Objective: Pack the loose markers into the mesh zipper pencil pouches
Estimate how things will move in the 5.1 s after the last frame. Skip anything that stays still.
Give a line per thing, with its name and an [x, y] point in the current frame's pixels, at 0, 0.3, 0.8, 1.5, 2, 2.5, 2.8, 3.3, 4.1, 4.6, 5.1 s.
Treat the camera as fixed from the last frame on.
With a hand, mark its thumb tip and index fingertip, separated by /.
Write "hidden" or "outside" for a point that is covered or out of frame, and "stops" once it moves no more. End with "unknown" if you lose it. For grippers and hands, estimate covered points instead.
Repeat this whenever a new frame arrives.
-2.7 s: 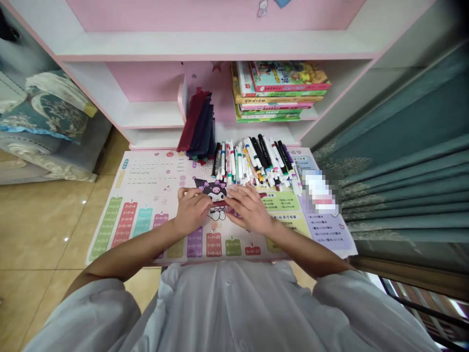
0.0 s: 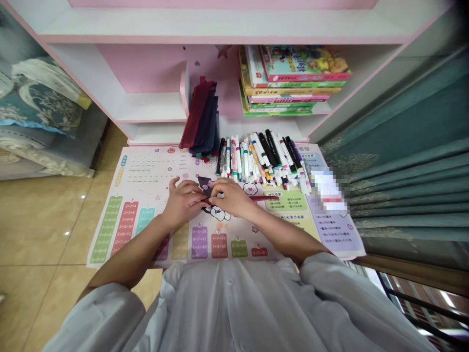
right hand: [210, 198]/[212, 202] [213, 198]/[215, 204] [215, 199]/[218, 203] [220, 196]/[222, 202] [225, 195]/[228, 201] [228, 195]/[232, 201] [230, 195]/[234, 200] [233, 194]/[237, 200] [242, 193]/[245, 199] [246, 193]/[250, 198] [252, 195]/[255, 200]

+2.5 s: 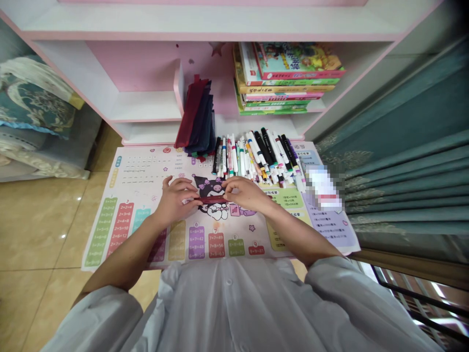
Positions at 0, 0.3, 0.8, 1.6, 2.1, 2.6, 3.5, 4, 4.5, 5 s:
right hand: [225, 194]/[228, 200] [226, 194]/[230, 200] [230, 194]/[233, 200] [238, 192]/[241, 198] [243, 192]/[246, 197] [248, 194]/[251, 199] [257, 194]/[260, 200] [260, 194]/[264, 200] [265, 194]/[268, 200] [268, 194]/[272, 198]

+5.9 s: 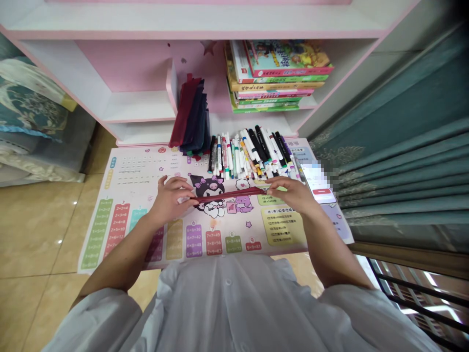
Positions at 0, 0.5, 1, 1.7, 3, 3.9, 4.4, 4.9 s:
dark red mesh zipper pouch: [233, 194] [242, 195] [218, 218] [210, 213] [209, 205] stops
left hand: [198, 200]/[194, 201] [205, 214]/[199, 215] [213, 224]/[206, 221] [197, 197]/[196, 206] [195, 193]/[194, 200] stops
right hand: [267, 190]/[271, 193] [260, 193]/[260, 192] [226, 207]/[234, 214] [217, 179]/[220, 185] [213, 201]/[216, 205] [207, 192]/[211, 196] [230, 162]/[234, 158] [226, 159]/[232, 153]

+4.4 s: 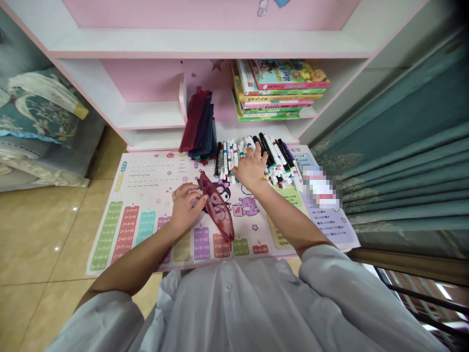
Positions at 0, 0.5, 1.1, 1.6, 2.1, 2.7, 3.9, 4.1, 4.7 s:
white marker with magenta band: [236, 156] [235, 155] [215, 195] [214, 206] [214, 207] [214, 207] [214, 207] [214, 207] hidden
white marker with blue band: hidden hidden [233, 157] [233, 157] [233, 157] [232, 154] [212, 201] [215, 205] [215, 205]
right hand: [237, 167]/[240, 163] [232, 164]/[238, 158] [221, 212]/[225, 214] [213, 215]/[216, 206] [226, 169]/[230, 168] [227, 170]/[230, 167] [214, 212]/[219, 209] [221, 175]/[224, 178] [217, 167]/[224, 159]

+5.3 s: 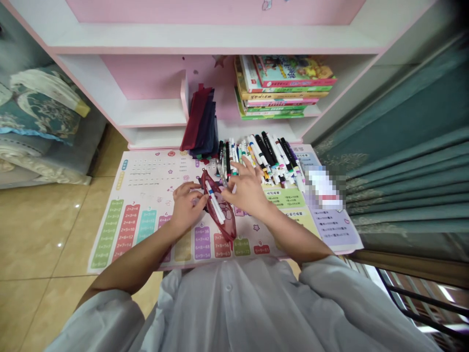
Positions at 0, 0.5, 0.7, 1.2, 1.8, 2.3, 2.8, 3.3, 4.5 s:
white marker with teal band: [229, 174] [214, 200] [214, 200] [218, 206] [218, 206] hidden hidden hidden hidden
white marker with blue band: hidden [234, 155] [234, 155] [234, 155] [234, 153] [222, 185] [213, 200] [217, 204] [217, 204]
right hand: [226, 190]/[230, 195] [215, 212]/[218, 210] [214, 209]/[219, 210] [235, 164]/[237, 162] [233, 163]/[237, 157] [229, 204]/[235, 207] [216, 213]/[218, 207] [230, 170]/[232, 170] [232, 174]/[234, 176]

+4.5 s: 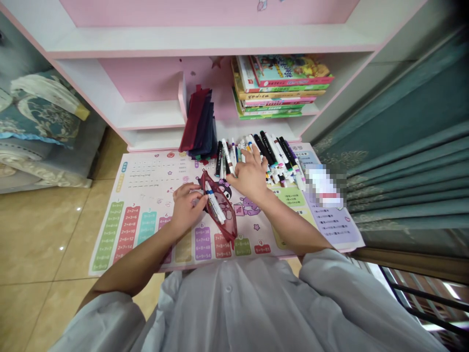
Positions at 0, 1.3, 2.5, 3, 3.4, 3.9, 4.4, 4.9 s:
white marker with black print: [228, 157] [213, 197] [215, 199] [215, 199] hidden hidden hidden hidden
gray marker with green tip: hidden [224, 162] [224, 157] [229, 180] [216, 201] [212, 197] [214, 201] [214, 201]
right hand: [232, 174]/[233, 176] [219, 217]/[222, 215] [224, 164]/[228, 157] [232, 191]/[235, 193] [224, 216]/[227, 216] [214, 213]/[218, 213] [220, 179]/[222, 179] [214, 165]/[222, 157]

